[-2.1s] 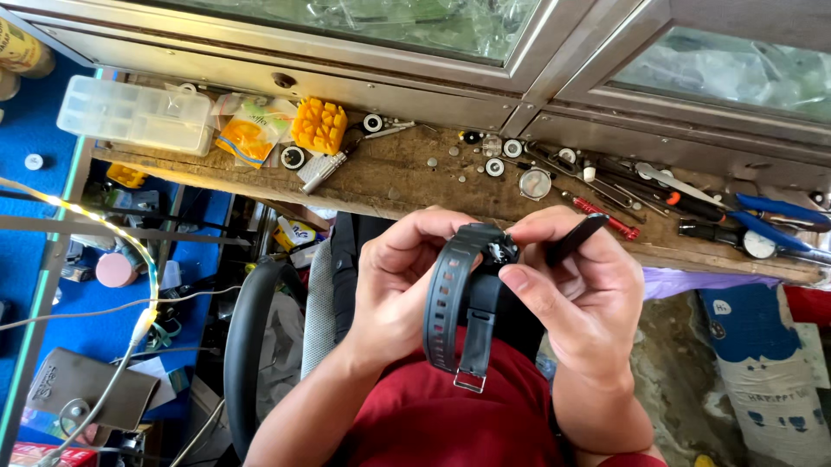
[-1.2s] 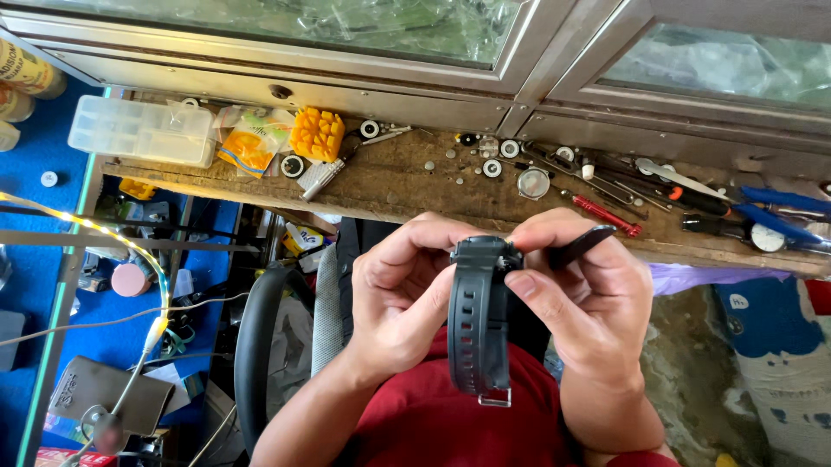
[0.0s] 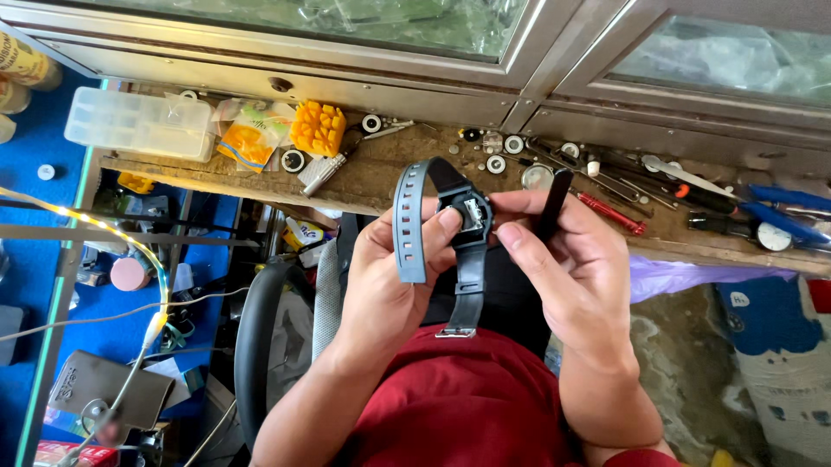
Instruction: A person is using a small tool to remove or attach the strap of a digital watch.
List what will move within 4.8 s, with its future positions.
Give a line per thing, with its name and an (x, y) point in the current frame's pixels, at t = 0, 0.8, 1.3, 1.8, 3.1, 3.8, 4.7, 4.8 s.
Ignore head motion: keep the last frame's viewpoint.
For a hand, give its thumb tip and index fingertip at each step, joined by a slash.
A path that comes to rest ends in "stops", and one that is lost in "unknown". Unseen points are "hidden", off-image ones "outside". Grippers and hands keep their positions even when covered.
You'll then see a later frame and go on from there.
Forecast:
black digital watch with strap: (465, 218) (352, 189) (389, 190) (394, 198) (459, 217) (459, 225) (474, 207) (461, 195)
black tweezers: (553, 205) (479, 181) (478, 175) (560, 180) (624, 178) (594, 229) (622, 211) (646, 217)
left hand: (449, 219)/(442, 210) (346, 196)/(324, 196) (382, 206)/(367, 201) (404, 201)/(384, 204) (504, 198)/(504, 198) (501, 206)/(502, 206) (464, 186)/(487, 173) (437, 178)/(475, 164)
right hand: (505, 230)/(499, 202) (465, 183)/(469, 172) (470, 180)/(479, 179) (523, 199)/(523, 192) (605, 185)/(577, 152) (562, 227)/(575, 219) (603, 209)/(612, 199) (626, 219)/(638, 206)

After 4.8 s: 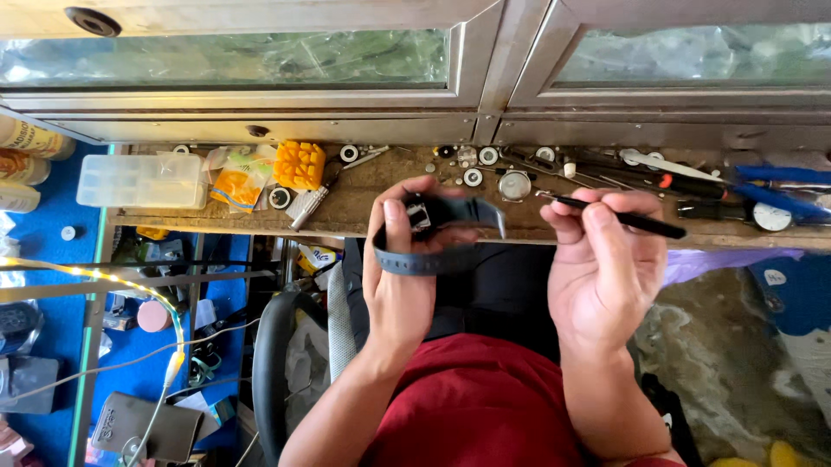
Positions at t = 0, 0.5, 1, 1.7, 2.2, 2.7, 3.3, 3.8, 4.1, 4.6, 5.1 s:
black digital watch with strap: (422, 217) (436, 220) (456, 243) (448, 254) (434, 259) (436, 267) stops
black tweezers: (613, 215) (546, 246) (565, 283) (562, 270) (562, 295) (559, 303) (558, 315) (538, 322) (542, 329) (536, 332) (537, 337)
left hand: (395, 204)/(433, 185) (394, 222)/(439, 187) (435, 257)/(467, 203) (466, 265)/(470, 209) (456, 257)/(468, 231) (443, 279)/(468, 238) (440, 291)/(474, 243) (444, 292)/(473, 249) (447, 295)/(476, 248) (440, 293)/(470, 247) (438, 291)/(468, 245)
right hand: (594, 219)/(604, 205) (515, 241)/(527, 241) (516, 267)/(540, 275) (525, 268)/(549, 271) (520, 284)/(542, 287) (533, 293)/(557, 298) (530, 306)/(555, 308) (514, 319)/(540, 324) (527, 322)/(549, 330) (501, 316)/(531, 331) (504, 321)/(531, 335)

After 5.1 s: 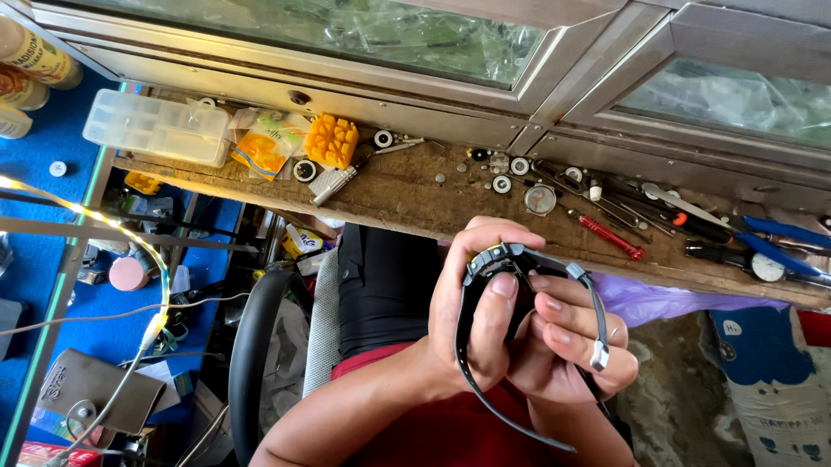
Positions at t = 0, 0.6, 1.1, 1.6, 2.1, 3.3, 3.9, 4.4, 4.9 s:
black digital watch with strap: (496, 263) (488, 242) (534, 244) (534, 284) (528, 265) (531, 250) (540, 244) (517, 234) (511, 238)
black tweezers: (569, 342) (601, 343) (606, 254) (607, 241) (587, 272) (586, 241) (596, 245) (590, 246) (587, 285)
left hand: (501, 280)/(529, 241) (504, 255)/(519, 218) (511, 259)/(538, 225) (510, 290)/(514, 310) (502, 293)/(507, 309) (516, 256)/(515, 238) (525, 262)/(522, 238) (496, 246)/(495, 223) (491, 251)/(483, 230)
right hand: (536, 323)/(563, 340) (581, 318)/(594, 327) (633, 278)/(573, 222) (573, 250)/(553, 234) (554, 287)/(540, 260) (543, 262)/(529, 236) (546, 259)/(542, 235) (539, 260)/(541, 221) (526, 260)/(542, 229)

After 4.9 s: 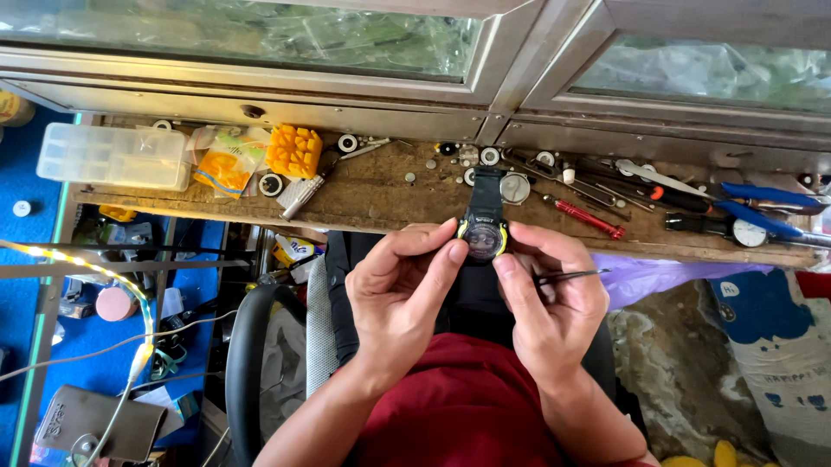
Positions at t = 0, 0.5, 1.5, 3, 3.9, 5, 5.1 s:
black digital watch with strap: (482, 236) (497, 239) (501, 275) (507, 268) (408, 260) (398, 278) (387, 271)
black tweezers: (562, 276) (578, 270) (589, 294) (591, 306) (457, 313) (460, 260) (461, 239)
left hand: (462, 252)/(452, 231) (468, 258)/(463, 222) (470, 300)/(468, 268) (469, 277)/(471, 261) (398, 267)/(400, 255) (411, 298)/(407, 252) (403, 294)/(397, 237)
right hand: (499, 257)/(512, 223) (522, 261)/(534, 224) (527, 294)/(526, 244) (525, 296)/(536, 246) (462, 283)/(420, 254) (426, 253)/(420, 251) (427, 232)/(414, 219)

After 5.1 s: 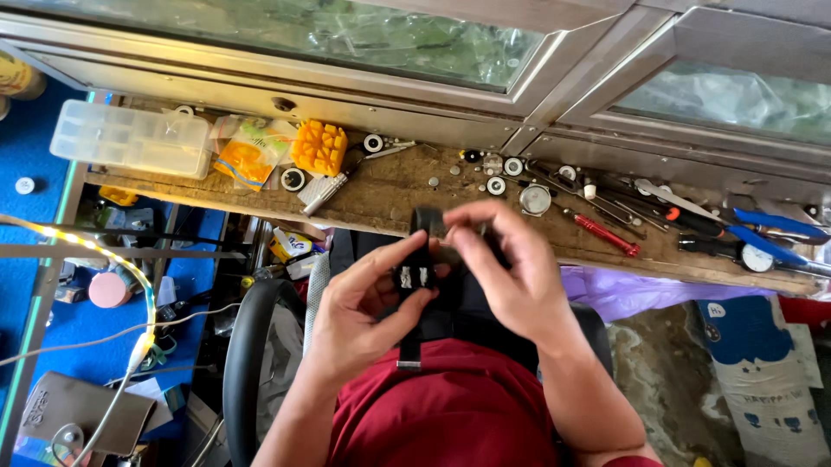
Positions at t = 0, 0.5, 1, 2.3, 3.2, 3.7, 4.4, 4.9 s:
black digital watch with strap: (415, 274) (402, 272) (428, 257) (467, 279) (462, 274) (476, 282) (488, 287) (466, 289)
black tweezers: (493, 246) (450, 191) (505, 278) (557, 262) (562, 274) (576, 277) (591, 282) (570, 291)
left hand: (430, 298)/(428, 240) (416, 287)/(405, 231) (420, 277)/(423, 231) (453, 274)/(452, 260) (460, 274)/(461, 264) (475, 290)/(468, 253) (475, 294)/(476, 268) (461, 269)/(456, 231)
right hand: (460, 237)/(446, 224) (433, 186)/(434, 177) (451, 256)/(448, 249) (508, 262)/(488, 247) (527, 275)/(537, 269) (542, 275)/(551, 269) (538, 279)/(548, 276) (514, 285)/(528, 283)

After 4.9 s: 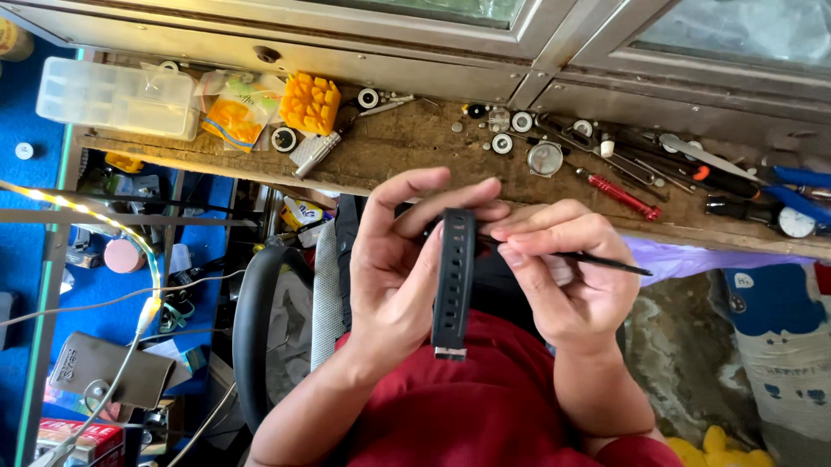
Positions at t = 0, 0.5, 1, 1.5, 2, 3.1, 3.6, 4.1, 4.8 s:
black digital watch with strap: (453, 253) (443, 245) (466, 237) (471, 228) (459, 240) (455, 245) (448, 254) (443, 251) (433, 255)
black tweezers: (571, 256) (560, 257) (568, 219) (566, 232) (561, 228) (568, 239) (566, 263) (560, 265) (562, 283)
left hand: (447, 231)/(443, 189) (450, 224)/(430, 138) (460, 209)/(447, 132) (464, 203)/(431, 119) (459, 202)/(432, 122) (454, 205)/(443, 123) (442, 195)/(443, 121) (439, 201)/(446, 128) (440, 201)/(447, 143)
right hand: (510, 249)/(524, 247) (510, 242)/(520, 242) (508, 219)/(518, 216) (509, 223)/(518, 219) (504, 225)/(513, 221) (509, 227)/(519, 225) (503, 242)/(512, 241) (503, 244)/(512, 246) (502, 259)/(505, 260)

